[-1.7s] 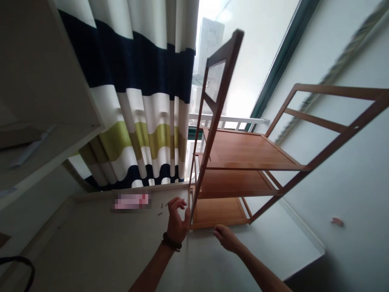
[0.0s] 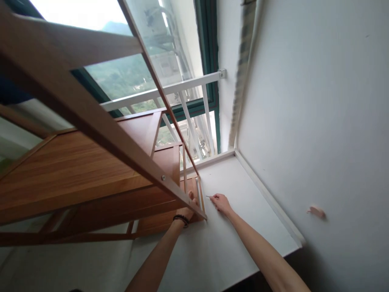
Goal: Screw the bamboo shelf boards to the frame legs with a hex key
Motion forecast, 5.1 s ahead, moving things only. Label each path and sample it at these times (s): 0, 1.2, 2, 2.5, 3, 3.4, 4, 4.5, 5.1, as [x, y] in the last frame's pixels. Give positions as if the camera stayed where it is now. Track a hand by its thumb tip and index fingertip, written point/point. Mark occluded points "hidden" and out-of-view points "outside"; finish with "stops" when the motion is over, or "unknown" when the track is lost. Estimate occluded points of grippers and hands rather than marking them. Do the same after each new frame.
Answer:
small metal hex key: [208, 196] [204, 174] [204, 174] [203, 174] [203, 173] [203, 174] [206, 168] [203, 173] [203, 172]
left hand: [194, 199]/[194, 193] [200, 177]/[199, 173] [201, 178]/[200, 176] [201, 178]/[201, 175] [204, 172]/[202, 174] [203, 176]/[202, 175] stops
right hand: [211, 196]/[212, 200] [206, 174]/[205, 176] [205, 173]/[203, 175] [204, 172]/[204, 178] [204, 173]/[204, 178] [204, 173]/[203, 177] [207, 168]/[205, 171] [204, 169]/[203, 173] [204, 170]/[203, 171]

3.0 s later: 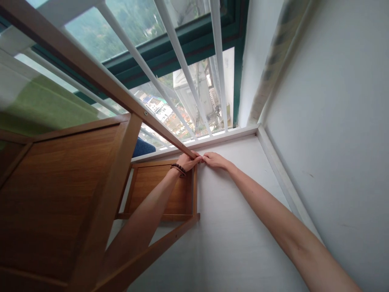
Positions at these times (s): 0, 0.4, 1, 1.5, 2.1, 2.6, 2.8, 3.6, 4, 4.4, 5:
small metal hex key: [202, 157] [201, 159] [207, 151] [202, 157] [202, 156] [200, 155] [200, 156] [200, 155] [200, 156] [205, 154] [210, 160]
left hand: [202, 157]/[201, 159] [201, 163]/[200, 160] [198, 164]/[200, 159] [198, 164]/[200, 159] [198, 165]/[200, 159] [198, 164]/[200, 159] [198, 164]/[200, 159] [198, 163]/[200, 159] [198, 163]/[200, 158] [198, 163]/[200, 159] [190, 160]/[197, 156]
right hand: [203, 157]/[202, 163] [202, 159]/[201, 163] [208, 152]/[206, 154] [203, 152]/[202, 157] [202, 154]/[202, 155] [202, 156]/[199, 156] [204, 158]/[199, 159] [200, 152]/[200, 155] [200, 151]/[200, 155] [205, 151]/[205, 153] [213, 161]/[211, 163]

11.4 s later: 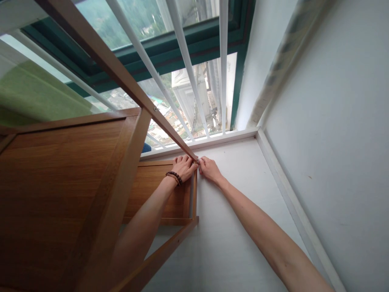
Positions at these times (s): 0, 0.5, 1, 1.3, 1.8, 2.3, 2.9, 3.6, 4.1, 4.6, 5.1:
left hand: [196, 165]/[197, 159] [196, 164]/[197, 159] [196, 165]/[198, 160] [196, 165]/[198, 161] [196, 165]/[195, 165] [196, 169]/[195, 168] stops
right hand: [200, 161]/[200, 167] [197, 162]/[200, 168] [199, 162]/[200, 167] [199, 163]/[201, 167] [199, 165]/[198, 166] [201, 168]/[200, 171] [199, 169]/[199, 172] [205, 165]/[205, 167] [205, 164]/[205, 165] [205, 165]/[204, 166] [205, 168]/[201, 167]

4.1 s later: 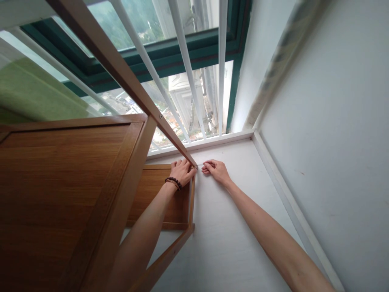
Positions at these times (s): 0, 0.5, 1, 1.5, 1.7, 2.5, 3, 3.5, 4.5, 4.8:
left hand: [195, 169]/[193, 169] [195, 169]/[194, 169] [196, 168]/[195, 169] [202, 165]/[200, 167] [201, 165]/[200, 167] [203, 165]/[201, 166] stops
right hand: [205, 164]/[204, 165] [205, 165]/[203, 166] [205, 167]/[200, 166] [203, 166]/[203, 166] [204, 165]/[204, 166] [205, 164]/[205, 168] [204, 164]/[204, 168] [205, 164]/[209, 171] [206, 168]/[207, 174] [205, 162]/[208, 174]

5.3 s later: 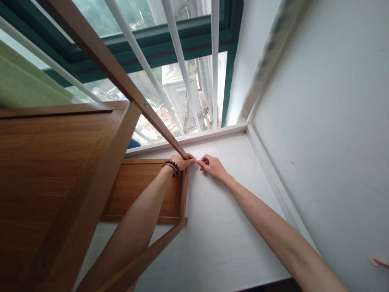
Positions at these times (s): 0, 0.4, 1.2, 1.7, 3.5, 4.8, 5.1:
small metal hex key: [198, 161] [198, 161] [199, 160] [199, 160] [199, 160] [202, 173] [207, 183]
left hand: [196, 160]/[193, 161] [196, 160]/[193, 162] [197, 160]/[195, 161] [197, 160]/[195, 161] [197, 161]/[195, 161] [182, 182]/[183, 179] [182, 187]/[181, 185]
right hand: [197, 159]/[201, 165] [198, 162]/[200, 167] [200, 155]/[200, 166] [199, 157]/[200, 166] [197, 163]/[200, 168] [209, 177]/[206, 178] [211, 187]/[212, 187]

